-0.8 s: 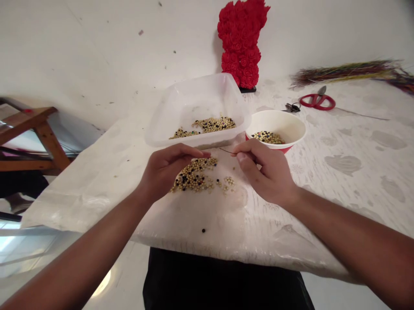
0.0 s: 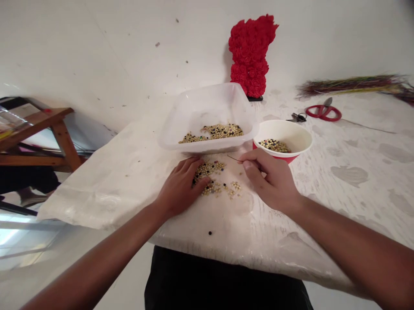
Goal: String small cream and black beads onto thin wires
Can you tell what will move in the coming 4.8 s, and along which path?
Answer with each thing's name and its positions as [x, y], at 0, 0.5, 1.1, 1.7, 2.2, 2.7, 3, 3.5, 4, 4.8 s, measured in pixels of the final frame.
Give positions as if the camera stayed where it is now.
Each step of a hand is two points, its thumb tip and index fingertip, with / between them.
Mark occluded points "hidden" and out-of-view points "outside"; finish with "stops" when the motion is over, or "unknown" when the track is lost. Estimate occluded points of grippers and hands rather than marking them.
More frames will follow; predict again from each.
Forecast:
small black bead: [210, 233] [210, 233] [210, 233] [210, 233] [210, 233] [210, 233] [210, 233] [210, 233] [218, 212] [229, 185]
left hand: [209, 177]/[204, 160] [180, 177]/[187, 167] [207, 174]/[207, 159] [207, 158]/[210, 152] [206, 163]/[212, 157] [130, 172]/[129, 167] [126, 174]/[128, 175] [197, 171]/[200, 166] [210, 235]/[210, 241] [229, 201]/[233, 197]

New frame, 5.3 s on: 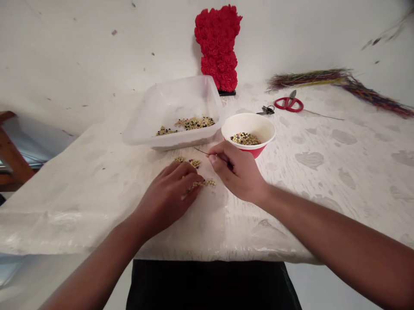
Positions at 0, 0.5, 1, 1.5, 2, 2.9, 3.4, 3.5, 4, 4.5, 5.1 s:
thin wire: [203, 152] [202, 155] [202, 156] [200, 157] [200, 157] [200, 157] [204, 152] [208, 148] [212, 143] stops
pile of cream and black beads: [187, 173] [183, 178] [182, 177] [190, 175] [183, 177] [191, 173] [193, 177] [202, 180] [182, 171] hidden hidden
left hand: [197, 186]/[200, 183] [186, 193]/[171, 163] [179, 184]/[168, 160] [198, 178]/[186, 153] [172, 204]/[158, 173] [198, 172]/[196, 158] [203, 180]/[207, 162] [209, 185]/[218, 168] [218, 186]/[221, 186] [206, 179]/[213, 177] [207, 182]/[210, 181]
right hand: [212, 158]/[209, 159] [211, 162]/[207, 163] [211, 162]/[208, 164] [210, 162]/[207, 165] [208, 162]/[206, 165] [209, 163]/[207, 165] [213, 158]/[209, 161] [216, 155]/[211, 157] [221, 150]/[215, 154] [219, 150]/[214, 155] [218, 152]/[213, 155]

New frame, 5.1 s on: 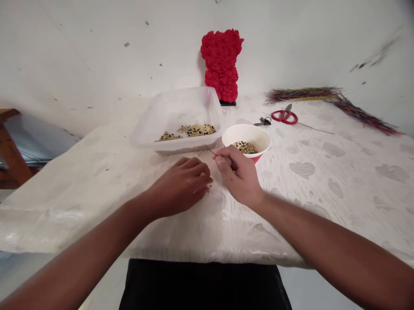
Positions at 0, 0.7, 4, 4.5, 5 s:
thin wire: [212, 152] [211, 153] hidden hidden [224, 196]
left hand: [207, 186]/[210, 185] [204, 179]/[201, 182] [164, 199]/[167, 197] [170, 203]/[173, 207] [161, 200]/[158, 207]

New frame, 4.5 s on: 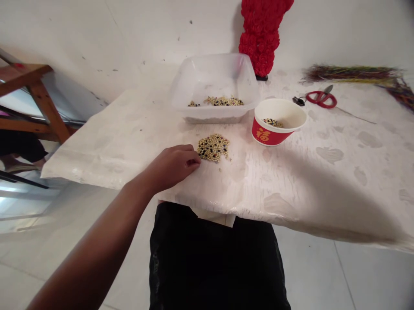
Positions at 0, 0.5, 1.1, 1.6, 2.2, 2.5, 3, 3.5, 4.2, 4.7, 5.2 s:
thin wire: hidden [250, 162] [234, 157] [239, 157] [237, 157] [238, 157] [237, 151] [241, 150] [242, 156] [240, 150] [241, 158]
left hand: [197, 163]/[199, 167] [189, 160]/[188, 164] [213, 141]/[213, 141] [195, 154]/[195, 153] [194, 150]/[194, 153] [193, 150]/[193, 155] [216, 140]/[216, 143] [218, 168]/[220, 170] [218, 143]/[218, 145] [228, 156]/[226, 156] [227, 158]/[226, 156]

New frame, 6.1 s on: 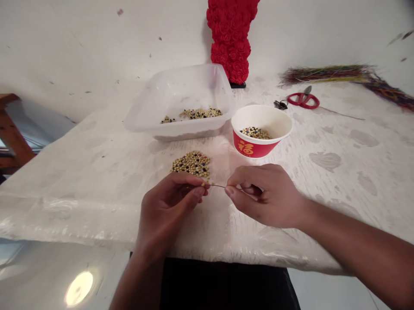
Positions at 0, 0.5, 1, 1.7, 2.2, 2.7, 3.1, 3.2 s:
left hand: [203, 186]/[200, 184] [203, 188]/[199, 183] [203, 187]/[200, 183] [201, 187]/[199, 183] [202, 187]/[199, 183] [206, 189]/[203, 185] [209, 191]/[209, 188] [208, 191]/[209, 188]
right hand: [230, 189]/[235, 197] [232, 189]/[237, 197] [231, 190]/[236, 197] [231, 188]/[235, 195] [229, 190]/[233, 196] [221, 195]/[220, 197] [221, 197]/[216, 193] [221, 195]/[216, 194]

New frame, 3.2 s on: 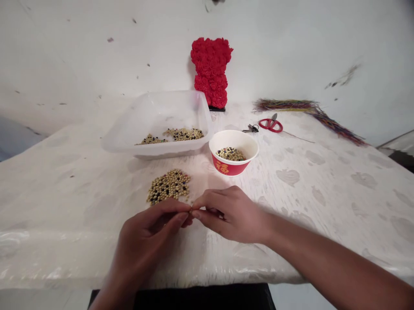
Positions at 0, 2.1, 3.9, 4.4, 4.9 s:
thin wire: [191, 210] [181, 186] [184, 200] stops
translucent plastic tray: [161, 126] [161, 126] [163, 126] [163, 125] [144, 128]
left hand: [186, 211]/[187, 208] [151, 201]/[156, 205] [120, 144]/[112, 126] [110, 134]/[109, 129] [93, 141]/[97, 143]

